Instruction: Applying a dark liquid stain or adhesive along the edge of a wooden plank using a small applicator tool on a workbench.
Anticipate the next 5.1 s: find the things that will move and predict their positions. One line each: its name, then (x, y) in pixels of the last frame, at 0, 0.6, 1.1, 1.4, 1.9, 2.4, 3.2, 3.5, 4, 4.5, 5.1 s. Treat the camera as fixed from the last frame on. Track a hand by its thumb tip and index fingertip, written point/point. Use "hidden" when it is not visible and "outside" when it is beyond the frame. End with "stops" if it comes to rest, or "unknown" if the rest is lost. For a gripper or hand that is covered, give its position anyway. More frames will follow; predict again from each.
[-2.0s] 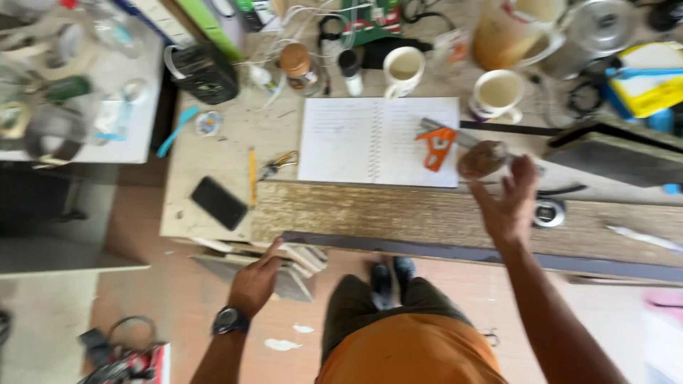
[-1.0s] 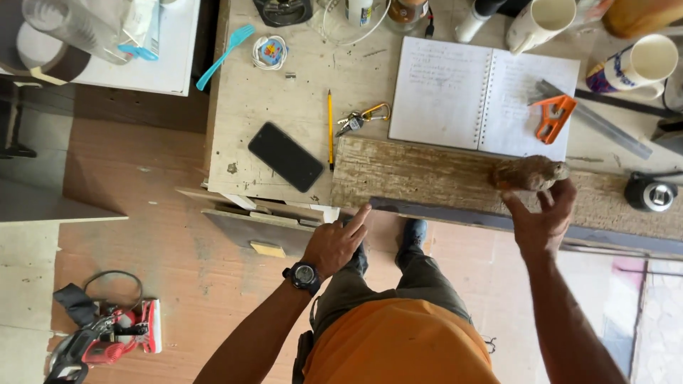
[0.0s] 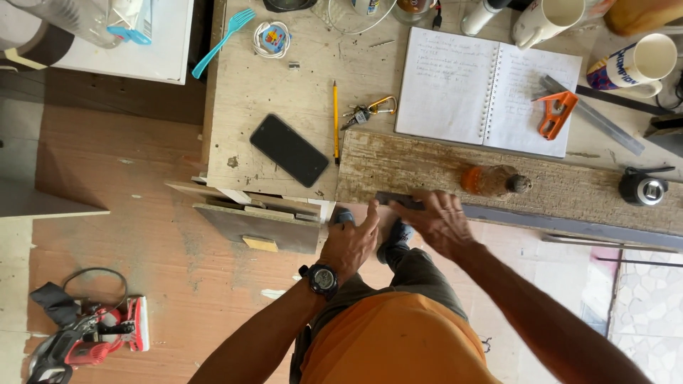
clear bottle of amber liquid: (494, 180) (494, 180) (494, 180) (502, 190) (534, 173) (440, 237) (383, 223) (383, 217) (368, 229) (392, 233) (464, 235)
left hand: (371, 225)/(366, 225) (371, 224)/(369, 219) (368, 234)/(367, 231) (365, 237)/(363, 244) (367, 236)/(361, 248) (353, 233)/(368, 209) (346, 242)/(360, 223) (349, 241)/(362, 226) (342, 241)/(359, 236) (344, 245)/(354, 230) (351, 238)/(353, 234)
right hand: (405, 220)/(396, 204) (395, 221)/(384, 204) (442, 235)/(440, 226) (465, 206)/(517, 168) (519, 193)/(542, 134) (471, 261)/(443, 207) (408, 231)/(397, 199) (410, 222)/(399, 195) (398, 229)/(381, 210) (413, 242)/(409, 209) (476, 252)/(481, 215)

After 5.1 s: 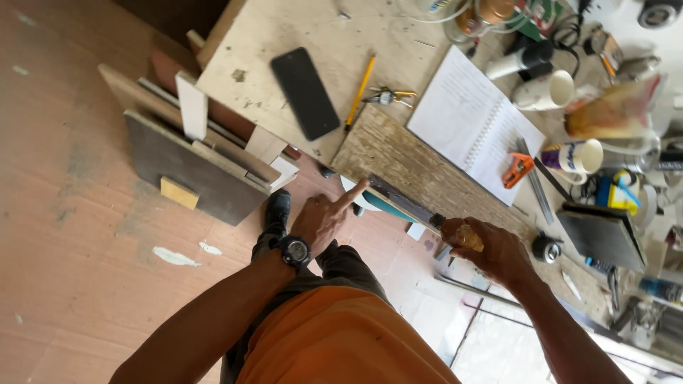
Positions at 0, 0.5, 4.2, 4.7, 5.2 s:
clear bottle of amber liquid: (458, 233) (488, 258) (667, 332) (583, 282) (583, 282)
right hand: (450, 253)/(461, 224) (482, 273)/(495, 251) (670, 333)/outside (607, 310)/(617, 299) (613, 305)/(611, 298)

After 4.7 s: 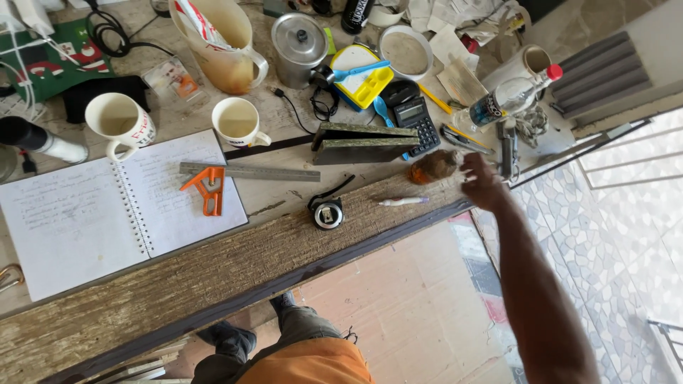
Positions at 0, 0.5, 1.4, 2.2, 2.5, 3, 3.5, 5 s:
small applicator brush: hidden (466, 151) (196, 383) outside outside outside outside outside
right hand: (461, 183)/(463, 161) (482, 156)/(477, 150) outside/(210, 383) outside outside outside outside outside

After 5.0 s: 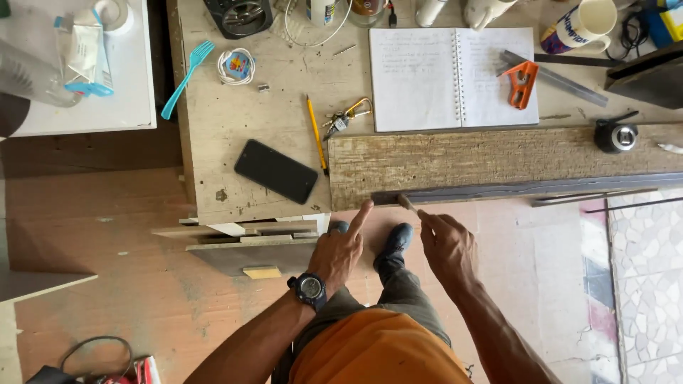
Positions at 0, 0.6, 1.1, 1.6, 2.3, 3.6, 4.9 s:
small applicator brush: (411, 207) (415, 202) (418, 205) (420, 200) (408, 216) (437, 203) (434, 203)
right hand: (424, 226)/(415, 216) (430, 224)/(422, 215) (435, 226)/(427, 217) (433, 223)/(425, 214) (422, 227)/(413, 222) (449, 225)/(441, 218) (446, 223)/(440, 216)

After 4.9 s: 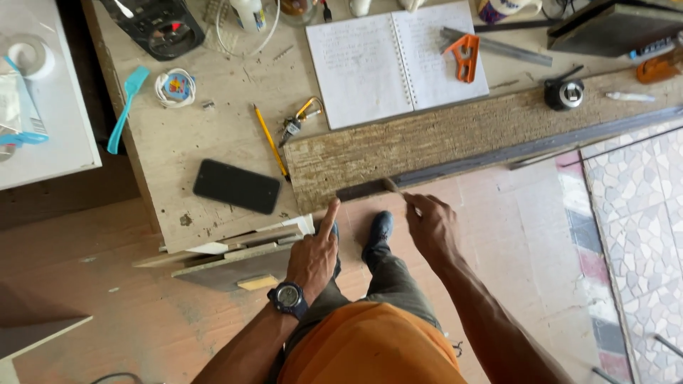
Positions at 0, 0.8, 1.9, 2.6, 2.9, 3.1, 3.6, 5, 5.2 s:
small applicator brush: (397, 191) (384, 191) (415, 198) (414, 188) (420, 183) (404, 194) (413, 196) (440, 189) (431, 182)
right hand: (412, 209)/(405, 203) (402, 207)/(395, 202) (429, 210)/(421, 205) (430, 205)/(422, 201) (429, 201)/(422, 199) (424, 206)/(417, 205) (429, 206)/(422, 205) (450, 203)/(443, 197) (445, 197)/(438, 191)

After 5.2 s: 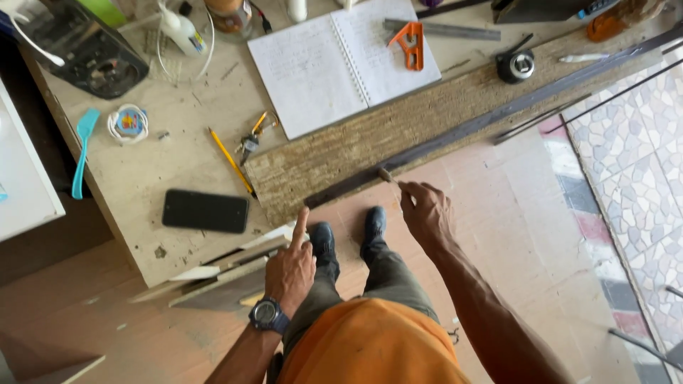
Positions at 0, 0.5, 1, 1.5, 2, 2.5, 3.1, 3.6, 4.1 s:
small applicator brush: (392, 179) (388, 180) (390, 179) (395, 176) (412, 171) (410, 167) (411, 173) (428, 165) (431, 168)
right hand: (407, 192)/(401, 187) (407, 189)/(401, 186) (408, 191)/(400, 185) (409, 191)/(403, 186) (428, 186)/(420, 179) (425, 182)/(419, 178) (425, 185)/(418, 177) (441, 181)/(432, 174) (443, 180)/(435, 173)

